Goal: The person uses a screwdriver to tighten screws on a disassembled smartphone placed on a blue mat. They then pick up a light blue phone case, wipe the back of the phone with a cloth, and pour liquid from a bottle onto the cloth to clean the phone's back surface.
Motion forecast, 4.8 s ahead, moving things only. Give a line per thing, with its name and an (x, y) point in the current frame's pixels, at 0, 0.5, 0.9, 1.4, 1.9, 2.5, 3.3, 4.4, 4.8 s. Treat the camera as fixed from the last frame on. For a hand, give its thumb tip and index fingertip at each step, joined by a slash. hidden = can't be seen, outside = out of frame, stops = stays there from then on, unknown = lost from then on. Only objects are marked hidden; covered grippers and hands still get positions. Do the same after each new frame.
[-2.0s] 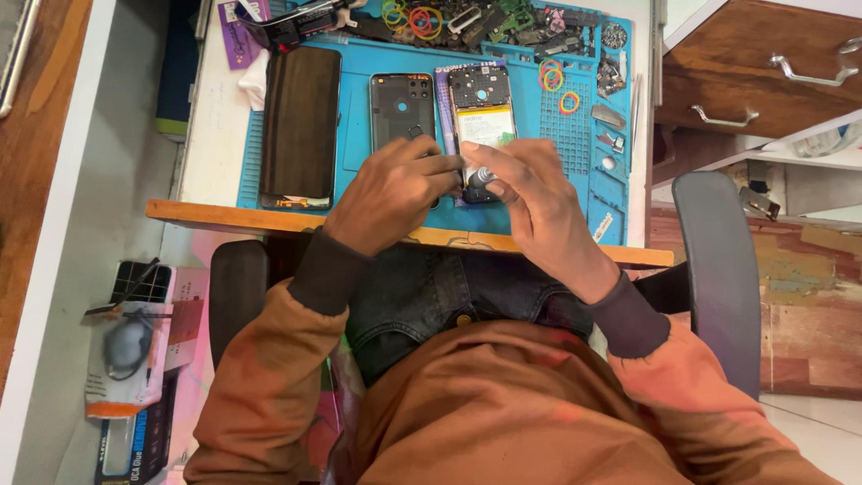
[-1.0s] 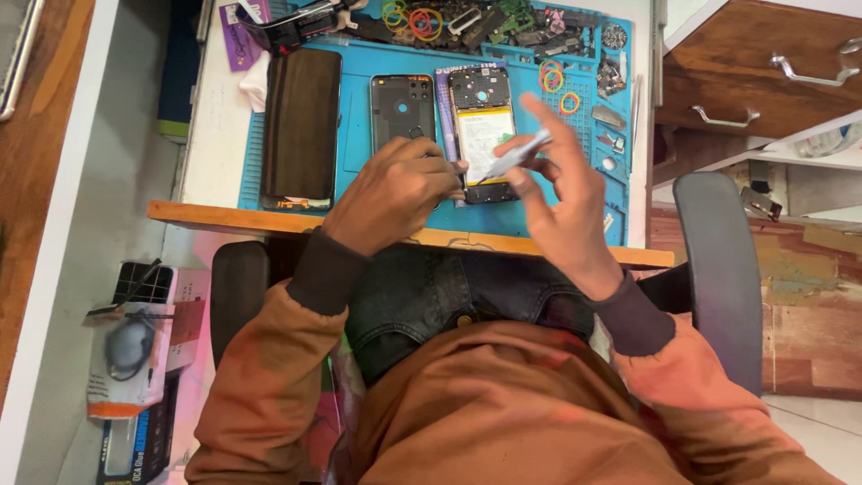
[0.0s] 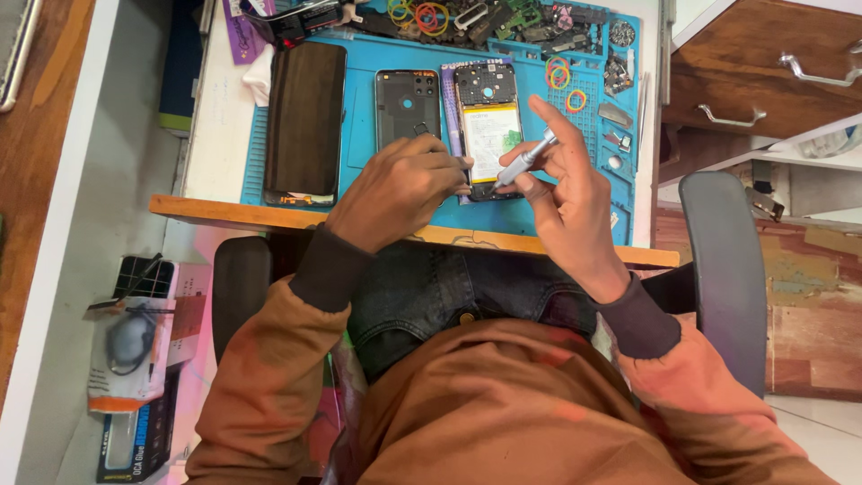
right hand: (516, 174)/(536, 101) (526, 162)/(565, 88) (526, 165)/(553, 90) (527, 168)/(558, 90) (527, 169)/(559, 90) (529, 168)/(557, 92) (531, 161)/(568, 88) (515, 173)/(544, 97) (514, 174)/(541, 96)

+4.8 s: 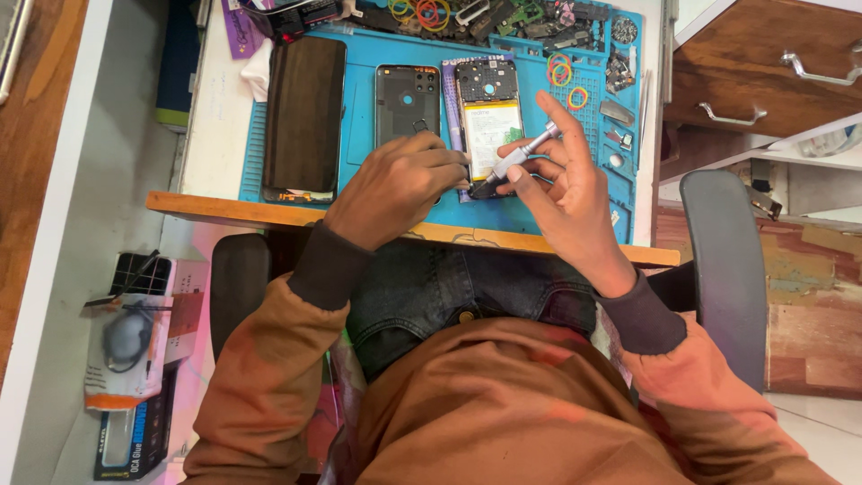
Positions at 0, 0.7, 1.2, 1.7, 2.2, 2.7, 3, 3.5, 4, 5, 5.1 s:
silver precision screwdriver: (516, 158) (518, 156) (518, 157) (519, 157) (514, 164) (515, 163) (516, 162) (503, 174) (494, 179) (487, 195) (481, 189)
left hand: (451, 183)/(458, 180) (453, 184)/(460, 180) (455, 184)/(460, 180) (448, 186)/(463, 178) (449, 188)/(461, 182) (457, 210)/(468, 197) (458, 215)/(464, 202) (454, 209)/(458, 202) (426, 161)/(438, 153) (427, 166)/(449, 151) (423, 164)/(449, 151)
right hand: (514, 172)/(543, 94) (516, 170)/(546, 92) (511, 174)/(552, 90) (512, 173)/(548, 91) (505, 182)/(527, 107) (507, 181)/(535, 104) (508, 183)/(536, 105) (499, 189)/(507, 128) (514, 187)/(489, 145) (499, 194)/(464, 162) (495, 190)/(470, 159)

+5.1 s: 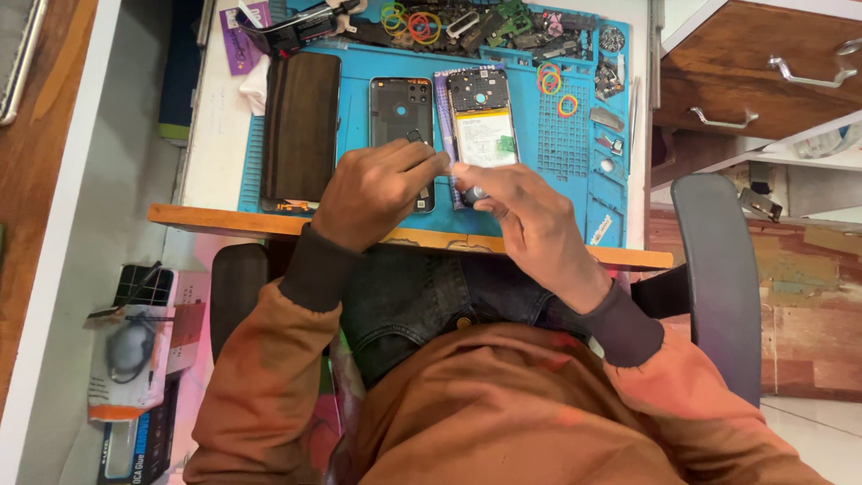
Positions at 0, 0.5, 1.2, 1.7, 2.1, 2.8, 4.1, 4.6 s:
silver precision screwdriver: (474, 195) (482, 200) (508, 183) (494, 189) (563, 151) (549, 158) (537, 163) (531, 163)
left hand: (417, 172)/(442, 159) (419, 173)/(444, 156) (420, 174)/(444, 160) (421, 176)/(445, 160) (433, 180)/(456, 172) (467, 212)/(472, 199) (459, 207)/(476, 186) (464, 207)/(475, 187)
right hand: (488, 196)/(461, 167) (504, 209)/(464, 163) (505, 191)/(515, 127) (498, 199)/(492, 142) (558, 153)/(598, 96) (544, 162)/(573, 111) (528, 177)/(552, 112) (521, 175)/(530, 123)

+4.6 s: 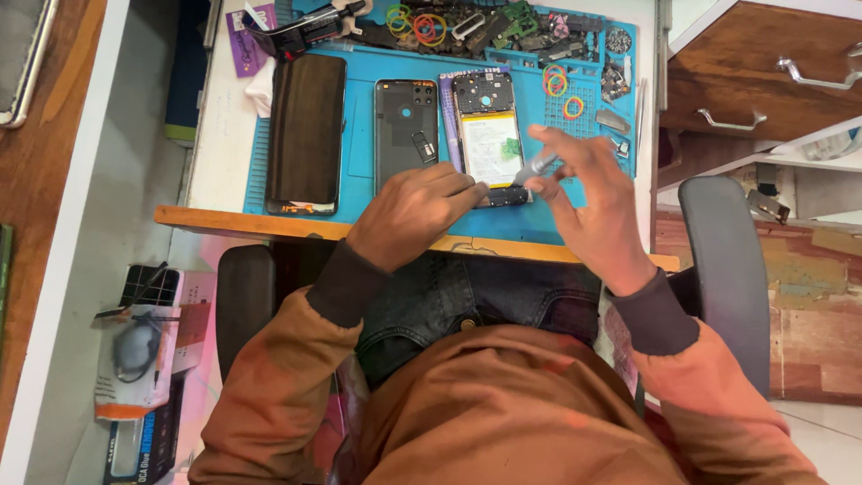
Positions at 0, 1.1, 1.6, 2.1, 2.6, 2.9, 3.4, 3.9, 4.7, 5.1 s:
silver precision screwdriver: (536, 166) (532, 169) (545, 159) (545, 159) (542, 161) (563, 158) (552, 162) stops
left hand: (469, 209)/(479, 189) (468, 211)/(480, 192) (468, 210)/(481, 190) (469, 211)/(481, 188) (471, 210)/(479, 192) (464, 206)/(469, 199) stops
right hand: (527, 177)/(536, 126) (528, 174)/(528, 133) (523, 172)/(569, 99) (526, 174)/(580, 98) (525, 178)/(576, 102) (542, 165)/(602, 100) (534, 175)/(578, 104) (533, 168)/(596, 105) (531, 161)/(589, 97) (531, 162)/(587, 98)

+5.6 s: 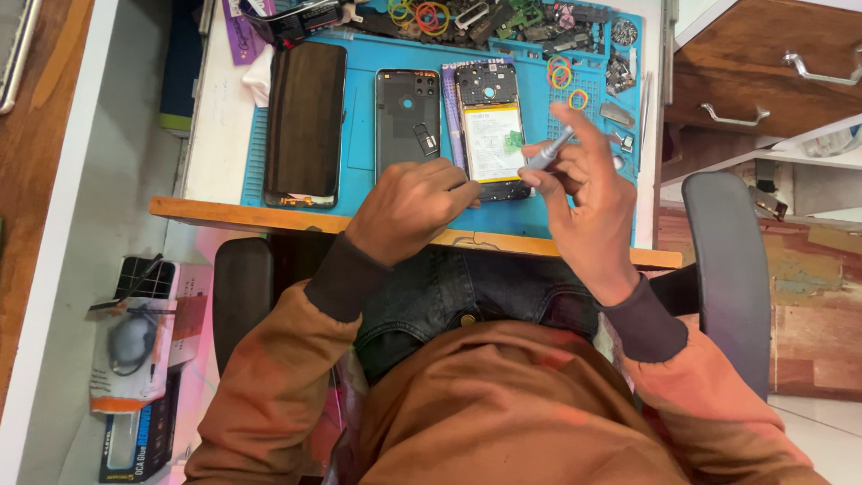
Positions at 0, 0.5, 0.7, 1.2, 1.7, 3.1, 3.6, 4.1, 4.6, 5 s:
silver precision screwdriver: (545, 156) (532, 166) (535, 165) (529, 168) (556, 156) (524, 181) (539, 154) (529, 160) (519, 162) (519, 161)
left hand: (468, 205)/(468, 196) (466, 206)/(467, 197) (465, 205)/(468, 198) (478, 207)/(463, 201) (490, 204)/(471, 198) (491, 207)/(478, 196) (484, 211)/(478, 168) stops
right hand: (535, 169)/(563, 105) (540, 174)/(535, 132) (521, 179)/(534, 125) (527, 181)/(528, 130) (540, 170)/(589, 97) (516, 198)/(565, 138) (531, 172)/(574, 104) (520, 179)/(553, 112) (515, 177)/(528, 121) (518, 173)/(528, 117)

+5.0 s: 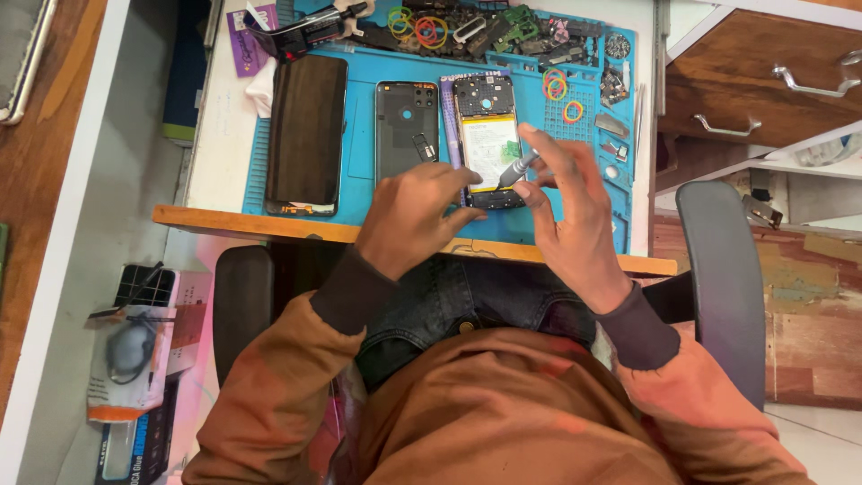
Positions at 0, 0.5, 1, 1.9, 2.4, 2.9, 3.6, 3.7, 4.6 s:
silver precision screwdriver: (516, 170) (516, 169) (514, 171) (511, 173) (561, 152) (548, 189) stops
light blue phone back cover with dark inside: (405, 133) (408, 140) (413, 135) (429, 89) (410, 113) (469, 90) (507, 131) (501, 134) (490, 140)
left hand: (481, 218)/(475, 182) (449, 210)/(419, 119) (406, 149)/(408, 120) (396, 149)/(426, 111) (390, 124)/(368, 71) (439, 157)/(455, 130) (480, 146)/(473, 124) (488, 161)/(474, 132) (492, 223)/(474, 150)
right hand: (515, 182)/(525, 127) (511, 188)/(527, 131) (516, 188)/(521, 138) (509, 195)/(514, 145) (541, 163)/(598, 99) (538, 156)/(545, 126) (527, 107)/(537, 67) (515, 106)/(531, 64) (489, 122)/(503, 58)

